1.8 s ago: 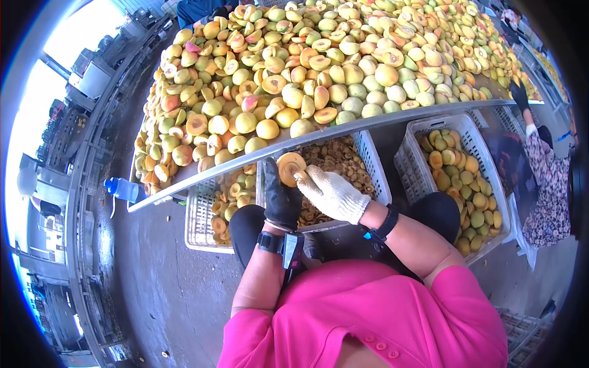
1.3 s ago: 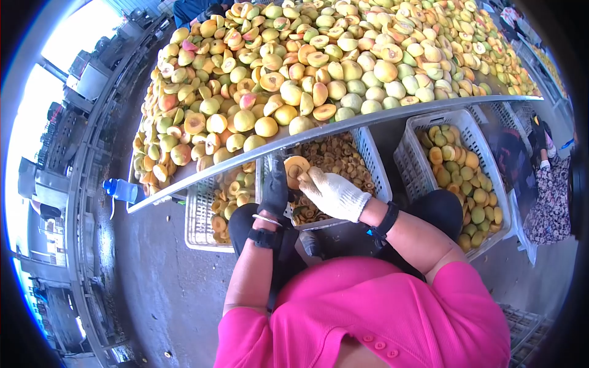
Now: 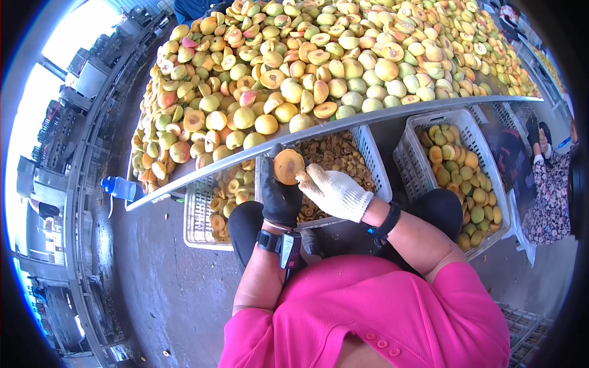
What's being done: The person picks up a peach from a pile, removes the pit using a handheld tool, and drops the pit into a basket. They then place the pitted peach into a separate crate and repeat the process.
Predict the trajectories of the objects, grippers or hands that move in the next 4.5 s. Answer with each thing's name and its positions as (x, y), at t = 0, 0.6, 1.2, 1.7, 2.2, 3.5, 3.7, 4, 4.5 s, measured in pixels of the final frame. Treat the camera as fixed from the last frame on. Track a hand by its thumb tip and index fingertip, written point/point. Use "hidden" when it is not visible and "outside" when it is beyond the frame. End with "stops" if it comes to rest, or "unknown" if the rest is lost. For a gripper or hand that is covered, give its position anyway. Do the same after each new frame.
yellow peach half: (288, 167) (294, 177) (288, 170) (290, 171) (293, 166) (293, 164) (293, 165) (296, 167) (304, 169)
left hand: (290, 165)/(278, 150) (301, 175)/(293, 154) (293, 164)/(283, 154) (277, 160)/(287, 154) (292, 161)/(282, 153) (293, 165)/(278, 150) (294, 163)/(279, 147) (289, 159)/(288, 151) (295, 146)/(309, 154)
right hand: (303, 191)/(309, 179) (305, 193)/(315, 184) (299, 186)/(308, 179) (300, 185)/(310, 177) (300, 192)/(303, 182) (300, 178)/(294, 189) (299, 177)/(295, 189) (299, 181)/(296, 194) (303, 181)/(303, 204)

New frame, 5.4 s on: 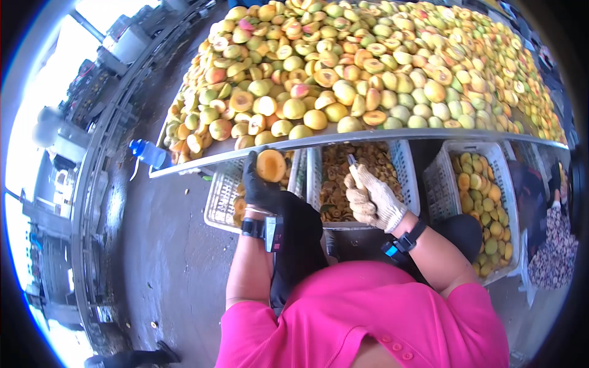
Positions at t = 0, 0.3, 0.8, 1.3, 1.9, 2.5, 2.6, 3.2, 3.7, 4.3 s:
metal pitting tool: (352, 163) (344, 164) (326, 165) (326, 165) (341, 165) (335, 180) (335, 182) (332, 178) (340, 168) (328, 167)
yellow peach half: (239, 131) (239, 131) (241, 138) (302, 149) (334, 161) (328, 171) (331, 173) (325, 167) hidden hidden
yellow peach half: (245, 143) (245, 143) (245, 143) (245, 143) (245, 143) (245, 143) (245, 143) (245, 143) (240, 139) (267, 140)
left hand: (255, 155)/(265, 148) (240, 143)/(227, 142) (248, 138)/(231, 135) (311, 150)/(302, 139) (330, 161)/(328, 149) (303, 155)/(315, 147) (313, 152)/(327, 151) (303, 143)/(320, 143) (246, 141)/(226, 136) (254, 137)/(264, 131)
right hand: (363, 166)/(354, 184) (353, 167)/(344, 185) (334, 170)/(329, 189) (333, 176)/(326, 181) (345, 175)/(348, 174) (337, 190)/(337, 187) (336, 199)/(335, 190) (352, 179)/(345, 198) (348, 171)/(339, 188) (333, 179)/(328, 184)

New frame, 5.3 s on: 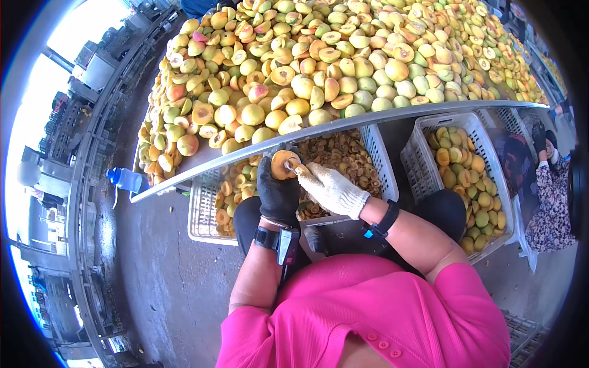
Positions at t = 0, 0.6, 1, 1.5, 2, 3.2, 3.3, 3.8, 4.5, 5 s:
metal pitting tool: (293, 167) (299, 170) (298, 177) (302, 188) (293, 181) (298, 159) (300, 155) (308, 152) (313, 142) (301, 166)
yellow peach half: (285, 165) (294, 165) (294, 169) (302, 177) (293, 170) hidden hidden hidden hidden hidden
yellow peach half: (232, 146) (232, 146) (232, 146) (232, 146) (232, 146) (224, 139) (224, 134) (290, 152) (291, 162) (295, 166)
left hand: (299, 167)/(286, 155) (292, 156)/(295, 152) (267, 148)/(296, 153) (292, 152)/(307, 168) (270, 147)/(291, 149) (236, 143)/(212, 134) (236, 142)/(222, 132) (303, 156)/(290, 137) (305, 166)/(293, 154) (303, 166)/(299, 157)
right hand: (302, 177)/(307, 179) (302, 180)/(305, 182) (301, 184)/(298, 194) (302, 192)/(306, 208) (306, 183)/(305, 203) (307, 165)/(304, 184) (309, 162)/(304, 182) (311, 159)/(309, 173) (315, 154)/(313, 165) (306, 173)/(309, 179)

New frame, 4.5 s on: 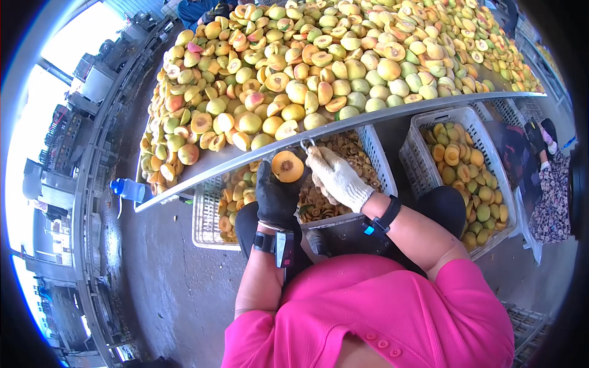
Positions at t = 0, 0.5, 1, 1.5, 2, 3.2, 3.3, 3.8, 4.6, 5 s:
metal pitting tool: (307, 146) (297, 170) (298, 172) (294, 172) (298, 169) (297, 177) (297, 178) (297, 186) (287, 183) (301, 167)
yellow peach half: (287, 167) (291, 170) (291, 169) (289, 169) (292, 166) (293, 167) (292, 169) (300, 175) (272, 176) hidden
left hand: (301, 170)/(289, 158) (298, 170)/(295, 161) (294, 165)/(292, 153) (307, 166)/(294, 155) (290, 160)/(289, 150) (280, 154)/(292, 153) (275, 153)/(293, 154) (293, 155)/(307, 166) (245, 159)/(262, 154) (211, 166)/(206, 157)
right hand: (310, 157)/(308, 168) (301, 177)/(305, 182) (300, 178)/(300, 184) (298, 179)/(300, 182) (300, 175)/(296, 181) (297, 182)/(296, 196) (298, 182)/(297, 198) (299, 191)/(303, 208) (299, 176)/(298, 200) (308, 168)/(303, 186)

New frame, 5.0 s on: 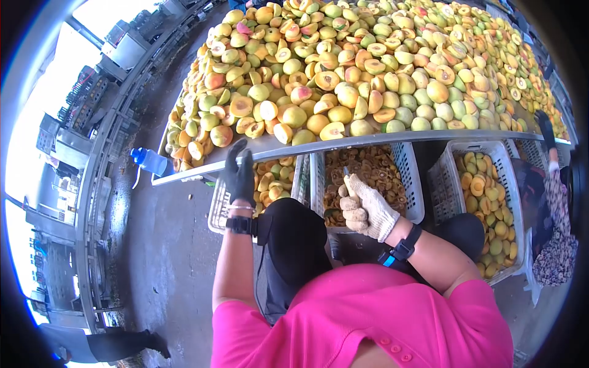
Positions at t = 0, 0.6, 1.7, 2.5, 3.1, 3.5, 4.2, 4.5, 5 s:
metal pitting tool: (347, 173) (338, 165) (350, 170) (346, 191) (335, 189) (357, 165) (348, 172) (356, 159) (358, 160)
yellow-green peach half: (283, 133) (290, 124) (346, 164) (350, 181) (323, 174) hidden hidden hidden hidden
red-green peach half: (294, 117) (294, 117) (294, 117) (294, 117) (294, 117) (294, 117) (305, 123) (339, 133) (404, 166)
left hand: (250, 153)/(245, 143) (297, 132)/(292, 120) (350, 160)/(346, 148) (344, 151)/(357, 165) (296, 151)/(318, 158) (248, 150)/(250, 148) (296, 133)/(286, 124) (305, 133)/(310, 122) (361, 157)/(348, 136)
right hand: (354, 175)/(346, 192) (346, 172)/(338, 188) (351, 181)/(350, 181) (350, 194)/(346, 216) (356, 186)/(350, 210) (363, 168)/(357, 186) (353, 176)/(347, 194) (361, 171)/(356, 185) (361, 177)/(361, 174)

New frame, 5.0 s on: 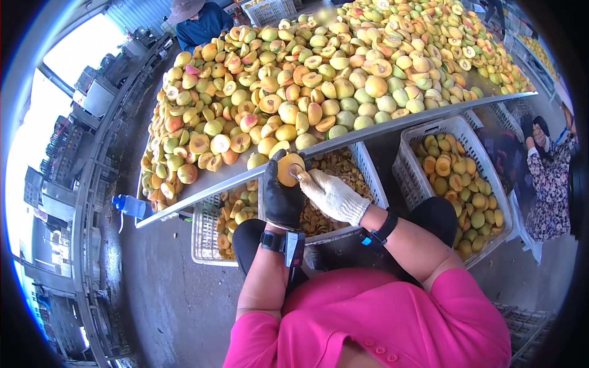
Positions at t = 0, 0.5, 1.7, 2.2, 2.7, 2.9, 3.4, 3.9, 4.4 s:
metal pitting tool: (298, 172) (300, 174) (299, 204) (288, 191) (292, 199) (293, 202) (291, 203) (284, 204) (290, 169)
red-green peach half: (290, 169) (284, 166) (291, 199) (286, 185) (286, 191) (290, 191) (289, 193) (285, 191) (232, 202)
left hand: (299, 169)/(284, 152) (290, 170)/(282, 153) (291, 194)/(286, 173) (265, 170)/(281, 167) (263, 176)/(286, 176) (268, 175)/(292, 178) (268, 175)/(289, 176) (279, 184)/(282, 172) (211, 194)/(223, 185)
right hand: (303, 187)/(305, 184) (307, 190)/(304, 181) (301, 212)/(307, 202) (294, 196)/(291, 209) (291, 205)/(291, 219) (294, 204)/(297, 222) (298, 204)/(299, 222) (297, 200)/(295, 220) (300, 167)/(293, 183)

